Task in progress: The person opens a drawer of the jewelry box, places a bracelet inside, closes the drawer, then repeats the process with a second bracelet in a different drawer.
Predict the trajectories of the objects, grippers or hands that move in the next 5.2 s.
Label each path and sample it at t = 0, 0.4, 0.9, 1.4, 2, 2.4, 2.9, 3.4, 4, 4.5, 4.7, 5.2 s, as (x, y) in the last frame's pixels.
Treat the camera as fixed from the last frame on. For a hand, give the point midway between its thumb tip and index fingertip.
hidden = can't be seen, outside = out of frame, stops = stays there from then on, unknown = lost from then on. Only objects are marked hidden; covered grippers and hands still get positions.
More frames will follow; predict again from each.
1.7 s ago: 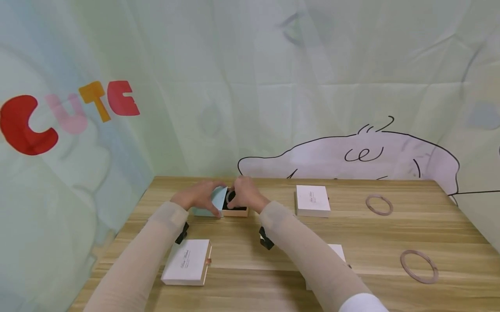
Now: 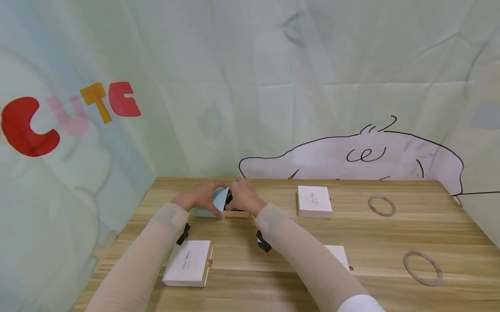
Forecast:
right hand: (221, 203) (220, 202) (219, 202) (221, 202) (232, 188) (248, 190) (245, 201) (244, 203) (243, 202) (242, 202) stops

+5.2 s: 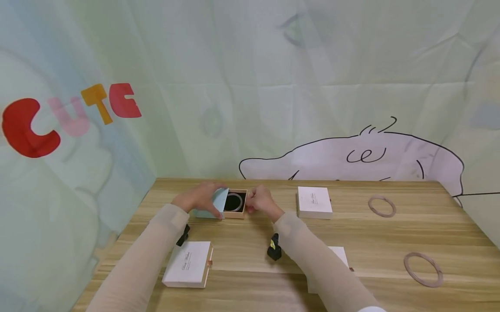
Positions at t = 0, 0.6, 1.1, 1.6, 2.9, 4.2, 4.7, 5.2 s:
right hand: (238, 202) (234, 202) (232, 202) (230, 202) (225, 202) stops

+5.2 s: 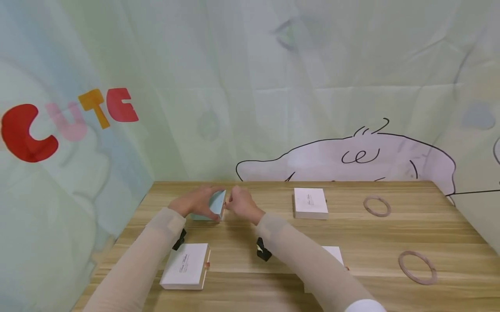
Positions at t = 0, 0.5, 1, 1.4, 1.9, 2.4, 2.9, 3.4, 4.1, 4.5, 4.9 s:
left hand: (214, 203) (217, 202) (227, 204) (237, 210) (254, 220) (266, 229) (283, 239) (299, 250) (316, 263) (322, 266) (323, 267)
right hand: (221, 206) (224, 210) (232, 218) (240, 224) (252, 232) (274, 234) (301, 236) (323, 239) (334, 253) (333, 260) (332, 263)

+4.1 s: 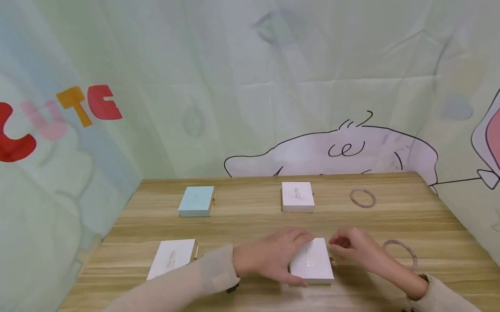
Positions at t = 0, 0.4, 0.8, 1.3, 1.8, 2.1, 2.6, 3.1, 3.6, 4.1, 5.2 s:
right hand: (319, 245) (319, 252) (317, 255) (318, 257) (319, 258) (319, 259) (319, 259) (319, 259) (319, 259) (322, 260) (326, 260)

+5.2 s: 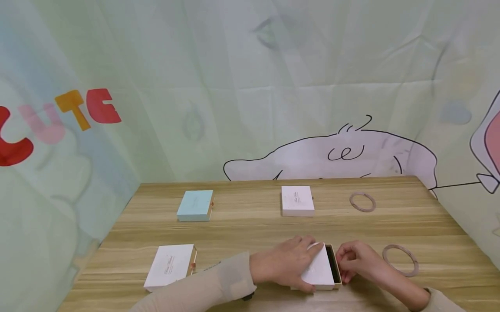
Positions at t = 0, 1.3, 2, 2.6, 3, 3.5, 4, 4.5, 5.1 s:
white jewelry box with drawer: (315, 265) (318, 266) (320, 265) (322, 266) stops
right hand: (327, 264) (332, 264) (335, 264) (338, 263) (339, 264) (341, 263) stops

